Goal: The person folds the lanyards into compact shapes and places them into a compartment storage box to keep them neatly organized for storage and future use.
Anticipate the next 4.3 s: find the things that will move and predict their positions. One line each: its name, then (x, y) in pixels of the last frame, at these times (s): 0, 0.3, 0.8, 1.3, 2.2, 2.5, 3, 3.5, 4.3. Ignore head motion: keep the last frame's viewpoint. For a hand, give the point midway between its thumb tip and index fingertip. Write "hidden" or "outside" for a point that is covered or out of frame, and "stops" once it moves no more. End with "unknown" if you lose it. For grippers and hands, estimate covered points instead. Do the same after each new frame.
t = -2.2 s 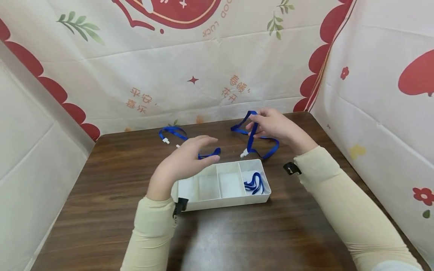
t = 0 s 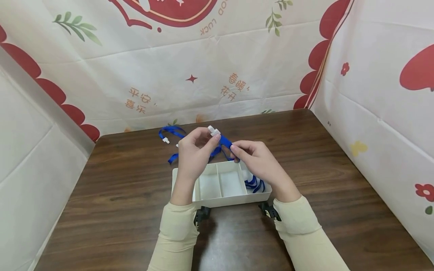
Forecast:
blue lanyard with white clip: (228, 146) (228, 146) (225, 146) (228, 143) (243, 129) (239, 132) (236, 135) stops
left hand: (224, 135) (223, 134) (214, 130) (213, 131) (232, 154) (240, 134) (241, 135) (245, 136) (246, 138)
right hand: (237, 152) (237, 152) (239, 158) (245, 151) (249, 105) (238, 113) (234, 115) (232, 112) (235, 111)

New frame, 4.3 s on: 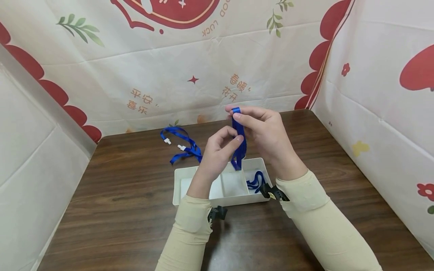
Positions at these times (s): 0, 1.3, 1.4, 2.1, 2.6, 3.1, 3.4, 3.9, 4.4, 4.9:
left hand: (248, 138) (253, 139) (254, 140) (255, 142) (256, 143) (254, 139) stops
right hand: (238, 111) (245, 106) (245, 106) (247, 106) (248, 105) stops

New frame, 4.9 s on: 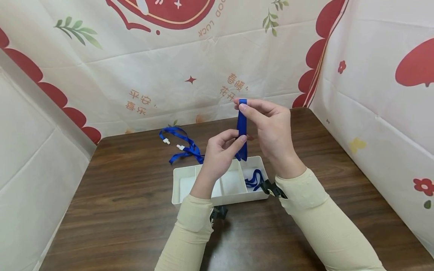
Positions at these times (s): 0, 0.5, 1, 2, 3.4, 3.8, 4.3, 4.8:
blue lanyard with white clip: (242, 130) (243, 132) (244, 131) (241, 131) (232, 130) (233, 133) (227, 136) (223, 132)
left hand: (253, 136) (255, 140) (254, 140) (253, 135) (244, 131) (241, 129) (232, 125) (229, 125)
right hand: (246, 102) (250, 100) (249, 100) (254, 113) (259, 144) (273, 129) (258, 165) (263, 149)

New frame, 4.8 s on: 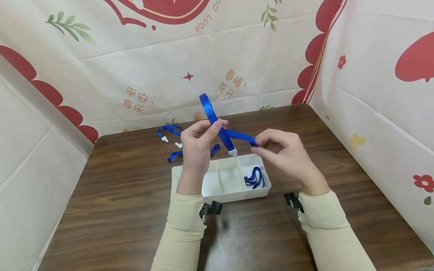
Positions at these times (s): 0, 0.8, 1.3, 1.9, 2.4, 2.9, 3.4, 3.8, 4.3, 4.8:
blue lanyard with white clip: (222, 130) (224, 129) (229, 128) (217, 128) (216, 127) stops
left hand: (227, 123) (227, 122) (234, 123) (219, 117) stops
right hand: (262, 147) (270, 136) (285, 127) (257, 154) (258, 154) (263, 140) (257, 147) (261, 142) (258, 151) (257, 145)

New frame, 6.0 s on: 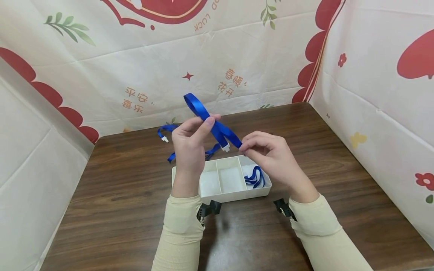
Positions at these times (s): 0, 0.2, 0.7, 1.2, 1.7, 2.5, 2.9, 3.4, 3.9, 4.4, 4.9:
blue lanyard with white clip: (216, 126) (218, 127) (218, 128) (206, 127) (213, 121) (217, 123) (238, 134) (244, 134) (242, 131) (232, 125) (231, 128)
left hand: (219, 118) (224, 120) (222, 118) (199, 92) (214, 96) (226, 110) (245, 131) (253, 132) (253, 128) (233, 112) (235, 111)
right hand: (248, 151) (244, 147) (236, 155) (237, 164) (238, 157) (241, 153) (253, 120) (255, 116) (253, 119) (240, 133) (238, 140)

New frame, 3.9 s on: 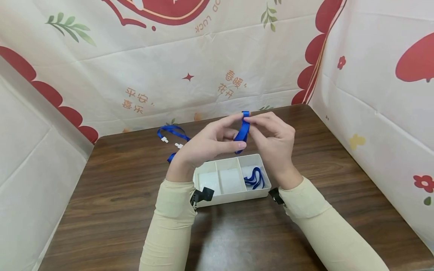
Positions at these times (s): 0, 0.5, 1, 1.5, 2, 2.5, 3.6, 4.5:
blue lanyard with white clip: (243, 132) (233, 126) (232, 129) (231, 131) (234, 128) (236, 126) (230, 129) (232, 127)
left hand: (254, 129) (234, 113) (235, 112) (234, 112) (237, 112) (240, 113) (232, 113) (232, 111)
right hand: (253, 120) (241, 134) (238, 141) (240, 140) (240, 137) (240, 133) (242, 138) (237, 139)

